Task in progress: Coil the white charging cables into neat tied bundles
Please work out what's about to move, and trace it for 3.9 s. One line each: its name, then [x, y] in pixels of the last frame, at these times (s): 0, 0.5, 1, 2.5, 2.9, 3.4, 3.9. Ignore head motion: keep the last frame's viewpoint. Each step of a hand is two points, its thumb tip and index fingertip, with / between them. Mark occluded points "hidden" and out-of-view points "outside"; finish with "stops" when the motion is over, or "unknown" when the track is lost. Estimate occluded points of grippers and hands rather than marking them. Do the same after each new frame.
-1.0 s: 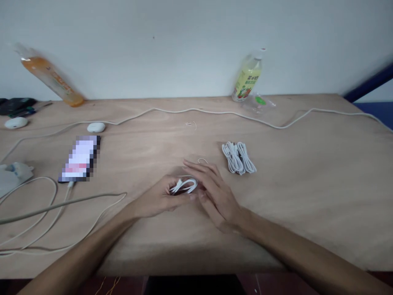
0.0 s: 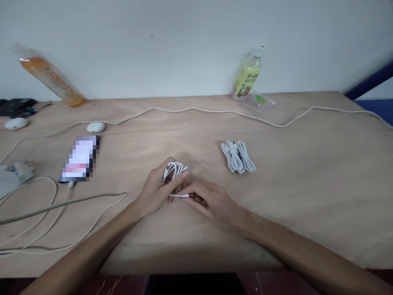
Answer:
white charging cable: [175, 174] [181, 194] [184, 199] [188, 178] [196, 175] stops
left hand: [189, 172]/[183, 177] [202, 226]/[209, 176] [200, 212]/[204, 169] [195, 159]/[183, 188] [195, 169]/[193, 181] [193, 169]/[190, 181] [196, 173]/[198, 174]
right hand: [182, 200]/[177, 201] [182, 203]/[179, 197] [187, 199]/[181, 199] [188, 173]/[190, 179] [194, 163]/[202, 184] [196, 165]/[198, 183] [197, 162]/[204, 181]

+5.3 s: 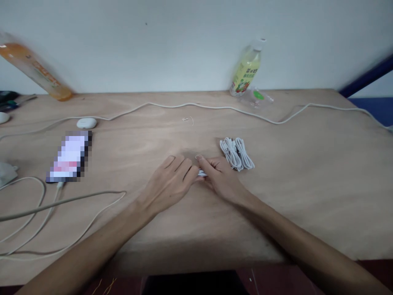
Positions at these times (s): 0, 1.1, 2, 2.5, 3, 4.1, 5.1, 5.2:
white charging cable: [201, 174] [193, 175] [197, 178] [201, 178] [199, 177] [200, 178] [183, 149] [183, 149]
left hand: [203, 174]/[194, 174] [196, 172]/[196, 171] [196, 174]/[196, 184] [203, 176]/[194, 173] [204, 178]/[194, 177] [199, 178]/[193, 180] [178, 155]/[176, 166] [177, 155]/[176, 166]
right hand: [194, 155]/[210, 175] [195, 157]/[210, 180] [198, 161]/[200, 181] [196, 160]/[206, 183] [199, 161]/[210, 184] [197, 159]/[211, 182] [203, 160]/[201, 165] [202, 159]/[201, 164]

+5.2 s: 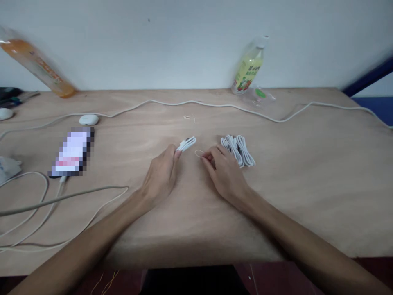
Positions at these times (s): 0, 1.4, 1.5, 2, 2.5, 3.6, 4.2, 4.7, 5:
white charging cable: [184, 146] [206, 161] [205, 162] [193, 156] [192, 151] [194, 152] [196, 155] [195, 156] [195, 162]
white twist tie: [199, 153] [193, 152] [193, 153] [189, 158] [189, 158] [191, 164] [194, 165] stops
left hand: [178, 152]/[177, 163] [196, 166]/[192, 168] [195, 165]/[191, 168] [189, 161]/[184, 167] [187, 154]/[184, 169] [193, 149]/[184, 175] [189, 156]/[192, 176] [192, 156]/[188, 180] [197, 153]/[193, 184]
right hand: [203, 156]/[201, 161] [199, 155]/[196, 158] [198, 156]/[195, 160] [195, 159]/[192, 164] [195, 159]/[193, 164] [194, 156]/[194, 173] [190, 158]/[196, 175] [191, 158]/[197, 174] [200, 161]/[199, 178]

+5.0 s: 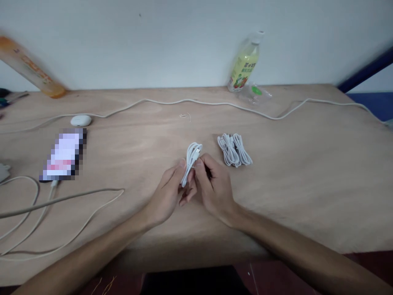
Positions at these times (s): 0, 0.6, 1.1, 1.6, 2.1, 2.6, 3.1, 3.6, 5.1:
left hand: [192, 153]/[189, 185] [195, 157]/[191, 195] [196, 159]/[198, 168] [196, 161]/[200, 163] [194, 160]/[199, 162] [193, 158]/[192, 169] [193, 157]/[189, 170] [193, 157]/[187, 171] [193, 157]/[196, 157]
right hand: [196, 161]/[195, 178] [199, 160]/[202, 177] [200, 157]/[202, 174] [198, 159]/[199, 173] [194, 159]/[195, 173] [193, 162]/[191, 174] [192, 162]/[189, 172] [192, 161]/[190, 172] [197, 159]/[192, 169]

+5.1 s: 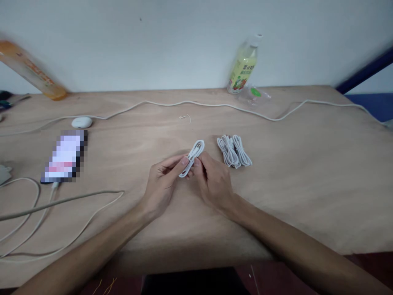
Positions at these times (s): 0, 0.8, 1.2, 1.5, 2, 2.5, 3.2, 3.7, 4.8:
white charging cable: [192, 159] [189, 159] [191, 161] [191, 163] [189, 164] [194, 171] [190, 161] [191, 164] [190, 166]
left hand: [193, 159]/[196, 159] [192, 158]/[193, 158] [195, 161]/[194, 161] [195, 160]/[195, 164] [192, 160]/[185, 140] [186, 169]/[201, 156] [195, 164]/[201, 165] [194, 161]/[196, 153] [193, 161]/[192, 141]
right hand: [197, 161]/[192, 171] [194, 160]/[193, 172] [195, 160]/[193, 172] [194, 161]/[192, 173] [194, 161]/[196, 175] [193, 156]/[202, 172] [194, 158]/[200, 173] [195, 160]/[198, 175] [194, 163]/[196, 175]

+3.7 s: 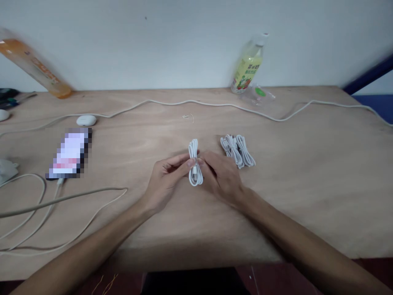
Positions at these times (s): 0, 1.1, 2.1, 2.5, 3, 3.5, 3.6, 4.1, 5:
left hand: [198, 160]/[200, 152] [197, 160]/[196, 140] [196, 160]/[195, 144] [196, 158]/[197, 147] [193, 155]/[196, 147] [195, 163]/[200, 159] [196, 162]/[199, 160] [202, 163]/[195, 167] [194, 156]/[195, 163]
right hand: [198, 159]/[201, 174] [198, 162]/[199, 174] [197, 164]/[199, 175] [196, 165]/[194, 171] [197, 162]/[195, 171] [200, 156]/[205, 169] [200, 157]/[206, 170] [199, 159]/[207, 172] [199, 159]/[199, 163]

